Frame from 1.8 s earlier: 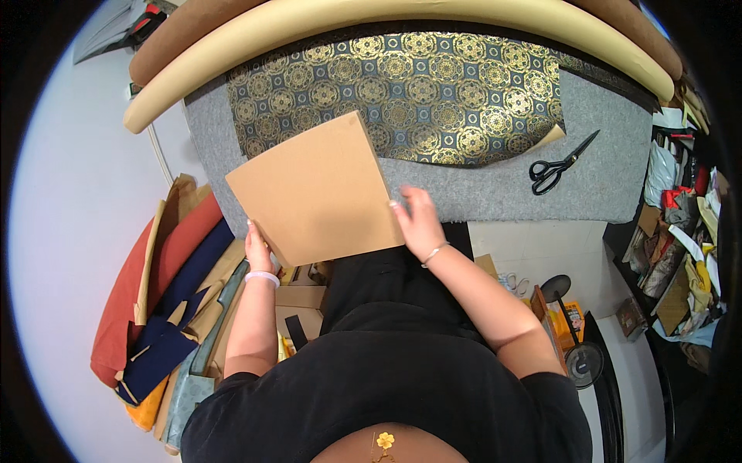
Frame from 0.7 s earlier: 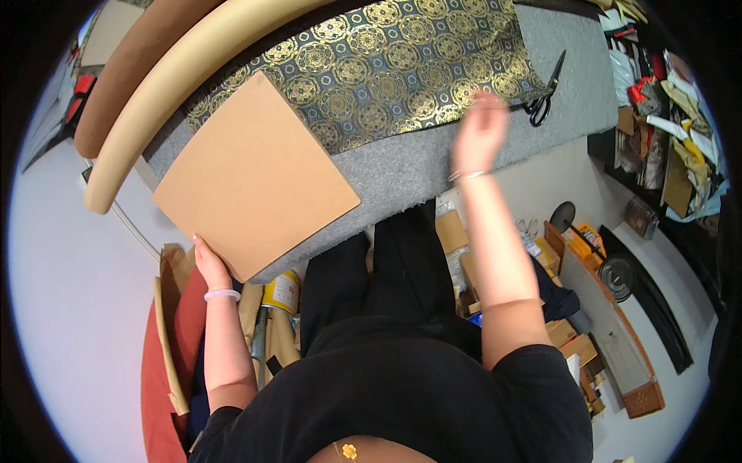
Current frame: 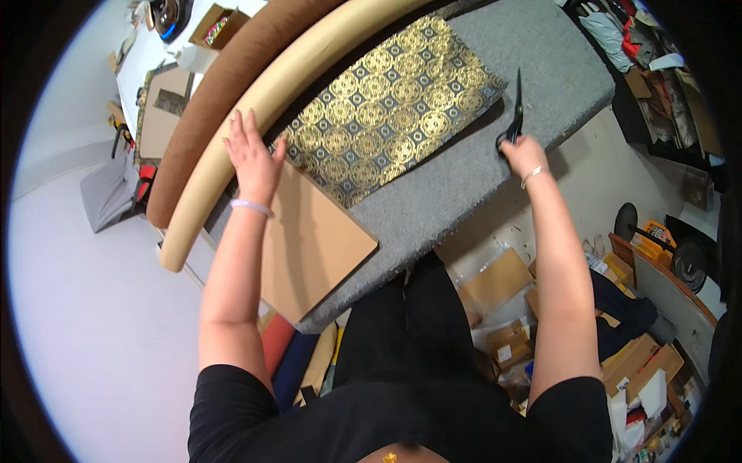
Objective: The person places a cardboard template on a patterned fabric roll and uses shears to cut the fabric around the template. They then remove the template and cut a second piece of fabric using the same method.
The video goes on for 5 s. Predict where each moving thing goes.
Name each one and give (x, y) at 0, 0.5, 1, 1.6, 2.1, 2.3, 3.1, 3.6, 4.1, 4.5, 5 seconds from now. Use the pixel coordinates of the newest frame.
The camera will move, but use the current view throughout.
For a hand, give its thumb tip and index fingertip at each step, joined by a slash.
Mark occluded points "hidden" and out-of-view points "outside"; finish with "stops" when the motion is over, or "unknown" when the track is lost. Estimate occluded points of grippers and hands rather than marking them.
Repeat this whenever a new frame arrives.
black shears: (516, 118) (493, 134) stops
cream-backed fabric roll: (276, 87) (264, 100) (263, 117) (264, 109) (258, 114) (251, 120) (255, 108) (293, 62) (294, 80) (282, 66) (289, 60)
gold and blue patterned fabric: (388, 106) (388, 106) (367, 123) (375, 119) (379, 122) (381, 118) (366, 125) (377, 115) (371, 127) (363, 115) (358, 111)
left hand: (282, 140)/(250, 112) (243, 151)/(227, 121) (224, 188)/(219, 167) (224, 189)/(220, 169) (222, 187)/(215, 164) (225, 187)/(211, 158) (236, 170)/(214, 135) (271, 121)/(254, 75) (280, 131)/(262, 90) (265, 112)/(264, 85) (267, 111)/(254, 63)
right hand: (501, 143)/(515, 146) (380, 192)/(395, 193) (369, 191)/(389, 195) (371, 183)/(380, 193) (391, 187)/(399, 197) (391, 188)/(402, 202) (391, 195)/(401, 204) (416, 174)/(426, 189) (414, 176)/(421, 188) stops

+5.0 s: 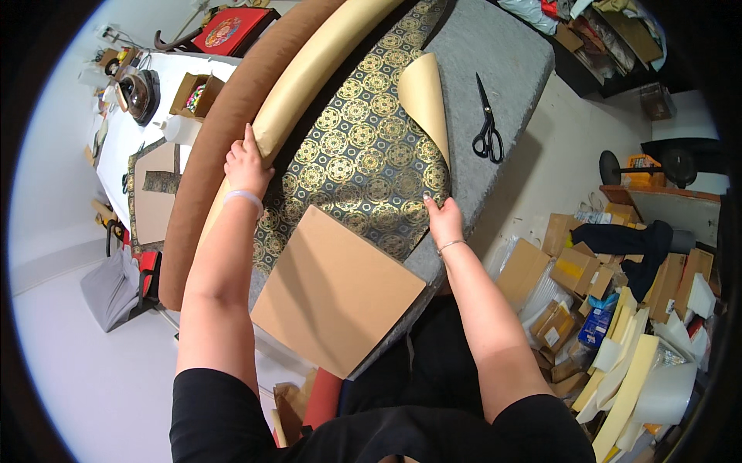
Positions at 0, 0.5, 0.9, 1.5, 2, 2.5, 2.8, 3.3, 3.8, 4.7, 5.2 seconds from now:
tan cardboard template: (335, 289) (335, 289) (335, 289) (335, 289) (328, 304) (317, 314) (318, 305) (328, 313) (326, 307) stops
black shears: (487, 124) (487, 124) (487, 124) (487, 124) (487, 124) (492, 131) (491, 153) (444, 271) (419, 263) (406, 258) (409, 257)
cream-backed fabric roll: (282, 113) (284, 128) (294, 127) (252, 197) stops
gold and blue patterned fabric: (359, 148) (377, 156) (378, 152) (374, 184) stops
left hand: (268, 171)/(247, 124) (292, 168)/(267, 137) (282, 180)/(262, 139) (307, 237)/(288, 203) (276, 345)/(269, 343) (258, 349)/(269, 344) (270, 337)/(267, 336) (341, 258)/(336, 232) (347, 257)/(346, 229) stops
right hand: (424, 198)/(435, 211) (434, 201)/(449, 203) (422, 189)/(418, 165) (480, 152)/(486, 136) (411, 321)/(409, 302) (482, 138)/(495, 127) (483, 165)/(489, 162) (437, 277)/(435, 286) (415, 264)/(415, 274) (407, 248)/(406, 260) (406, 248)/(406, 259)

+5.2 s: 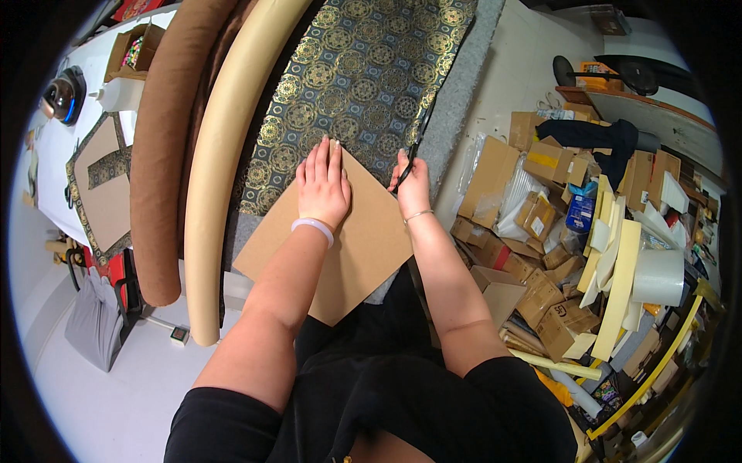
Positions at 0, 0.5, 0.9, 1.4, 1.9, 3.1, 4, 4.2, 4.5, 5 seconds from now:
black shears: (413, 154) (416, 142) (417, 138) (421, 130) (428, 109) (435, 98) (450, 67) (450, 64) (453, 52) (463, 43)
right hand: (400, 149)/(400, 161) (406, 134)/(407, 148) (407, 133)/(408, 147) (410, 121)/(410, 137) (418, 100)/(415, 123) (428, 84)/(425, 106) (440, 57)/(436, 81) (438, 58)/(435, 82) (444, 45)/(441, 69) (452, 34)/(448, 59)

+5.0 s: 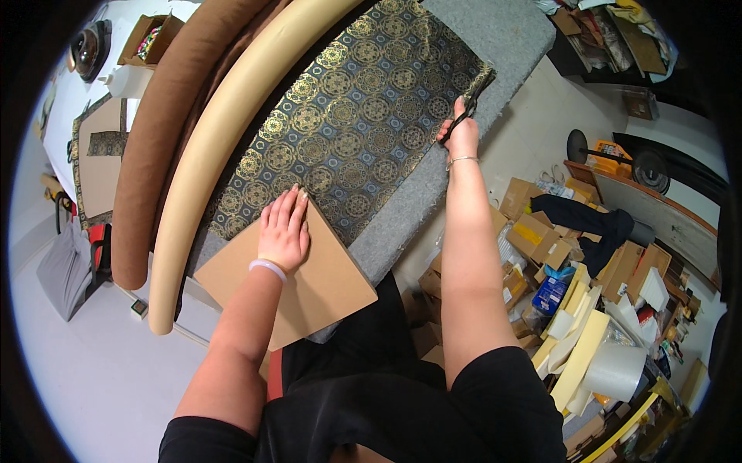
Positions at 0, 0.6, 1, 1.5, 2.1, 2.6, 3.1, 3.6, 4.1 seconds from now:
tan cardboard template: (286, 272) (286, 272) (286, 272) (286, 272) (284, 273) (308, 287) (365, 303) (392, 301) (419, 279)
black shears: (466, 112) (477, 103) (532, 86) (527, 177) (547, 215) (505, 32) (486, 29) (506, 51) (506, 51)
left hand: (303, 227)/(303, 197) (302, 226)/(302, 197) (302, 227)/(301, 197) (302, 224)/(303, 194) (260, 264)/(223, 265) (292, 352)/(294, 349) (355, 382)/(365, 373) (373, 382)/(377, 370) (376, 374)/(389, 363)
right hand: (461, 97)/(450, 123) (467, 89)/(462, 106) (507, 81)/(517, 96) (512, 174)/(517, 179) (530, 218)/(539, 223) (496, 52)/(510, 52) (483, 52)/(486, 55) (425, 203)/(379, 191) (436, 167)/(413, 167)

